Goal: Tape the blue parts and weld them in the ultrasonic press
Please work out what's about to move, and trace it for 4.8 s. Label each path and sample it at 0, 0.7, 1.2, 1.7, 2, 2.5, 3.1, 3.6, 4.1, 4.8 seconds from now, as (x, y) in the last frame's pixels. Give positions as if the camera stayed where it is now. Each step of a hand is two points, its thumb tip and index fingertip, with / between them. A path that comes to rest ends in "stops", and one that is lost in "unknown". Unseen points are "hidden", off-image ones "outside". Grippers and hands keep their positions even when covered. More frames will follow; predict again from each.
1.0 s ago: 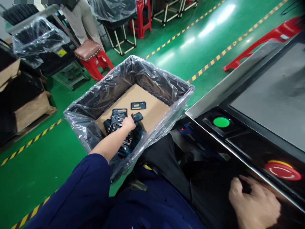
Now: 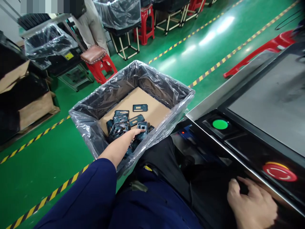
stack of blue phone cases: (142, 130) hidden hidden (137, 113) (163, 161) (184, 195) (187, 196) (191, 199) (186, 197) (193, 187)
right hand: (236, 179)/(240, 176) (236, 178)/(239, 175) (235, 176)/(238, 174) (230, 176)/(231, 175) (230, 188)/(215, 153) (233, 189)/(205, 177) (209, 186)/(198, 170) (211, 183)/(194, 168) (215, 187)/(193, 168) (191, 218)/(206, 172)

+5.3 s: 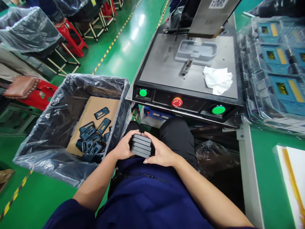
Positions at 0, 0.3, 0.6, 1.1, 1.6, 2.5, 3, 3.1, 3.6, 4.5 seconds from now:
left hand: (139, 155)/(140, 133) (139, 154)/(140, 134) (139, 154)/(140, 134) (141, 152)/(145, 136) (132, 156)/(130, 141) (131, 155)/(125, 138) (129, 155)/(132, 148) (128, 155)/(133, 150) (129, 156)/(129, 152) (146, 166)/(135, 142)
right hand: (145, 164)/(144, 132) (144, 163)/(143, 133) (144, 163)/(142, 132) (145, 154)/(143, 133) (148, 154)/(143, 140) (147, 154)/(146, 136) (147, 152)/(146, 136) (147, 152)/(145, 136) (146, 152)/(144, 136) (146, 135)/(143, 129)

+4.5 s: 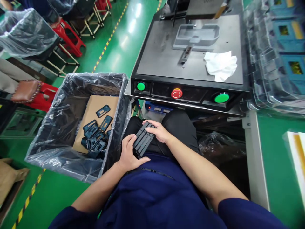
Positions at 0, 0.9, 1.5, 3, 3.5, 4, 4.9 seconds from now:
stack of blue phone cases: (144, 139) (140, 140) (140, 140) (142, 137) (141, 137) (142, 137) (139, 134)
left hand: (147, 159)/(135, 136) (134, 137)/(143, 135) (131, 138)/(138, 136) (134, 133)/(146, 135) unknown
right hand: (146, 129)/(143, 123) (143, 132)/(140, 123) (144, 132)/(140, 122) (149, 115)/(146, 114) (147, 114)/(146, 117) (148, 114)/(146, 116) (161, 112)/(155, 111)

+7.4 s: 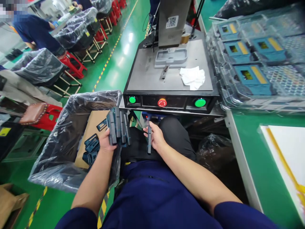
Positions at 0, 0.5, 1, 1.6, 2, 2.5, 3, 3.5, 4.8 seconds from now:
stack of blue phone cases: (118, 127) (128, 103) (139, 76) (141, 76) (143, 73) (143, 74) (145, 74) (141, 76) (138, 77)
blue phone case: (149, 138) (153, 137) (156, 139) stops
right hand: (149, 122)/(149, 125) (154, 121)/(152, 123) (157, 123)/(155, 125) (156, 124)/(153, 125) stops

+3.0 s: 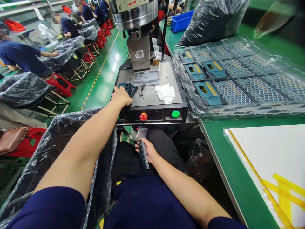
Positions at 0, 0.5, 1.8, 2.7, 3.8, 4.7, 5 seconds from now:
stack of blue phone cases: (126, 93) (122, 95) (119, 96) stops
blue phone case: (143, 154) (144, 154) (143, 154) (140, 156) (127, 153) (128, 153) (130, 153)
left hand: (133, 103)/(123, 91) (128, 103)/(116, 94) (127, 101)/(115, 95) (140, 150)/(135, 142) (134, 164)/(126, 149) (135, 165)/(127, 150) (133, 166)/(134, 154)

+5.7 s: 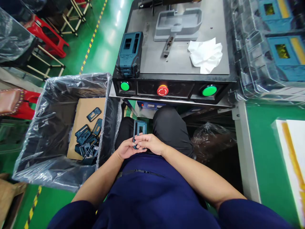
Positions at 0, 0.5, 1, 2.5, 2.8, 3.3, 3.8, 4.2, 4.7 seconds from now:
left hand: (136, 146)/(142, 134) (144, 147)/(145, 134) (146, 147)/(145, 134) (143, 146)/(137, 129) (143, 145)/(137, 129) (143, 145)/(139, 130) (143, 144)/(134, 129) stops
right hand: (138, 144)/(135, 140) (137, 140)/(139, 138) (139, 135)/(142, 141) (139, 141)/(136, 137) (139, 141)/(136, 137) (140, 143)/(136, 138) (141, 142)/(136, 137) (140, 141)/(137, 137) (143, 142)/(137, 135)

